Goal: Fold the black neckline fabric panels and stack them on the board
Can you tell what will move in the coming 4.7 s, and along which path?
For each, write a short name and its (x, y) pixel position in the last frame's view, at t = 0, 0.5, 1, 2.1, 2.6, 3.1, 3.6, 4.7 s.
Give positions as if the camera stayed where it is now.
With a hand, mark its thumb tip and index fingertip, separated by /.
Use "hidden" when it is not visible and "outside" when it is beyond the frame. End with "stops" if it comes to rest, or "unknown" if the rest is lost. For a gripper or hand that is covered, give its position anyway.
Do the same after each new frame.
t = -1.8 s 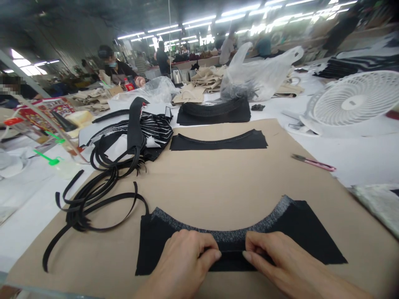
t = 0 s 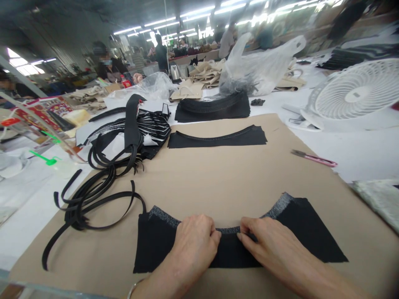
narrow black strip: (229, 236) (228, 235) (228, 236) (236, 236) (237, 237) (238, 236) (243, 232) (251, 234)
left hand: (216, 232)/(213, 243) (216, 232)/(213, 244) (215, 231)/(212, 242) (226, 244)/(236, 235) (225, 253)/(242, 240) (233, 252)/(246, 239) (241, 245)/(250, 238) unknown
right hand: (245, 232)/(249, 244) (245, 232)/(247, 243) (245, 232)/(245, 240) (246, 236)/(246, 228) (274, 231)/(277, 233) (275, 223)/(279, 227) (272, 223)/(283, 213) (300, 209)/(293, 207)

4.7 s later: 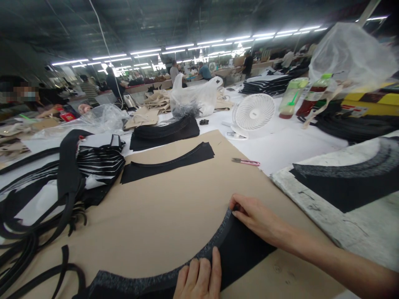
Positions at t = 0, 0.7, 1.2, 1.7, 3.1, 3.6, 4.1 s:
narrow black strip: (206, 257) (204, 260) (194, 265) (171, 286) (171, 280) stops
right hand: (238, 213)/(233, 213) (233, 211)/(235, 214) (211, 258)/(197, 257) (201, 287)/(169, 295) unknown

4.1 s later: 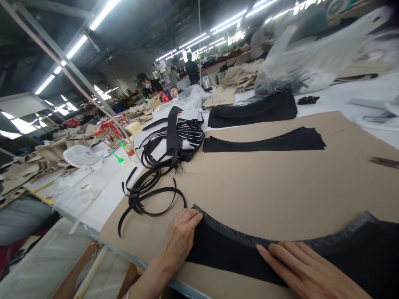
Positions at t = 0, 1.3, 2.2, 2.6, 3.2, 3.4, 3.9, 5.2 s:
black neckline fabric panel: (262, 264) (300, 282) (293, 277) (288, 276) (294, 277) (300, 280) (322, 276) (304, 297)
narrow black strip: (262, 247) (291, 260) (286, 258) (283, 259) (285, 259) (289, 259) (320, 258) (339, 258)
left hand: (197, 220)/(206, 217) (212, 234)/(218, 229) (209, 233)/(219, 235) (198, 226)/(209, 233) (193, 226)/(203, 229) (203, 231)/(216, 231) (217, 239)/(239, 239) (225, 254)/(244, 247)
right hand: (301, 279)/(261, 252) (229, 238)/(223, 232) (235, 245)/(221, 242) (232, 246)/(222, 246) (231, 246)/(222, 245) (230, 244)/(221, 241) (243, 248)/(239, 244) (270, 257)/(266, 265)

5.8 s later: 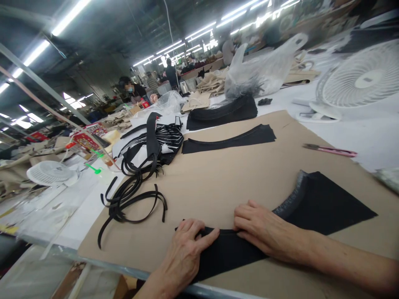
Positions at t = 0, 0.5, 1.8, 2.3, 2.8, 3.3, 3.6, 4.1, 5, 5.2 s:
black neckline fabric panel: (246, 249) (250, 248) (235, 244) (238, 245) (243, 243) (245, 243) (247, 242) (250, 242) (249, 241) (247, 241)
left hand: (202, 239)/(220, 231) (213, 242)/(231, 231) (207, 230)/(216, 223) (222, 235)/(233, 232) (226, 232)/(236, 230) (227, 242)/(236, 224) (224, 245)/(238, 225) (229, 241)/(243, 227) (225, 248)/(236, 227) (203, 240)/(214, 223)
right hand: (240, 232)/(242, 237) (250, 231)/(254, 240) (245, 239)/(244, 229) (245, 234)/(241, 231) (249, 227)/(243, 234) (251, 230)/(243, 234) (255, 227)/(256, 236) (263, 227)/(264, 231) (267, 226)/(271, 237) (267, 225)/(272, 237)

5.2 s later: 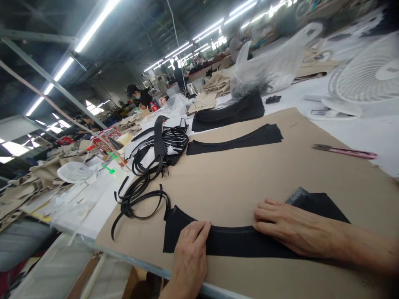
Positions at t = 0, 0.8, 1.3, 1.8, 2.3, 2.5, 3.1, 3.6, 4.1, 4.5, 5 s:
black neckline fabric panel: (243, 243) (242, 242) (256, 248) (275, 255) (282, 255) (285, 257) (290, 260) (255, 246) (254, 244) (261, 248) (262, 249)
left hand: (200, 239)/(211, 223) (200, 241)/(201, 219) (234, 227)/(242, 215) (261, 238)/(280, 242) (262, 248)/(281, 234) (263, 246)/(283, 234) (269, 245)/(289, 232) (291, 251)/(309, 238) (295, 238)/(311, 228) (295, 245)/(316, 234) (296, 246)/(319, 231)
right hand: (264, 229)/(269, 242) (266, 231)/(267, 243) (274, 237)/(270, 231) (290, 239)/(291, 243) (306, 240)/(311, 245) (313, 241)/(319, 245) (321, 242)/(327, 237) (322, 243)/(327, 238) (334, 239)/(321, 232) (343, 235)/(336, 238) (351, 236)/(349, 242)

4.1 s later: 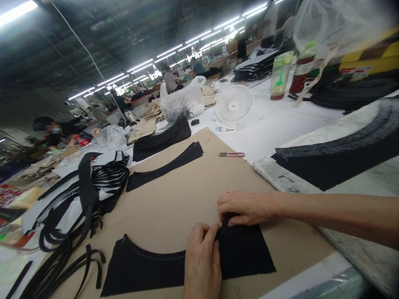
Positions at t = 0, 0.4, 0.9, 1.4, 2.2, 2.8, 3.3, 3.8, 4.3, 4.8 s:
black neckline fabric panel: (182, 269) (188, 269) (189, 269) (190, 268) (194, 267) (195, 266) (195, 266) (191, 265) (185, 266) (178, 269)
left hand: (211, 241)/(220, 225) (213, 247)/(225, 227) (216, 246)/(226, 224) (216, 244)/(227, 222) (220, 247)/(231, 219) (223, 243)/(232, 219) (224, 242)/(232, 219) (222, 252)/(225, 230) (210, 261)/(215, 239) (205, 267)/(209, 242)
right hand: (231, 226)/(224, 224) (232, 221)/(230, 225) (236, 219)/(237, 223) (238, 219)/(236, 224) (242, 214)/(238, 219) (250, 215)/(234, 218) (260, 211)/(239, 213) (246, 224)/(229, 224) (232, 233)/(222, 236) (232, 237)/(215, 238)

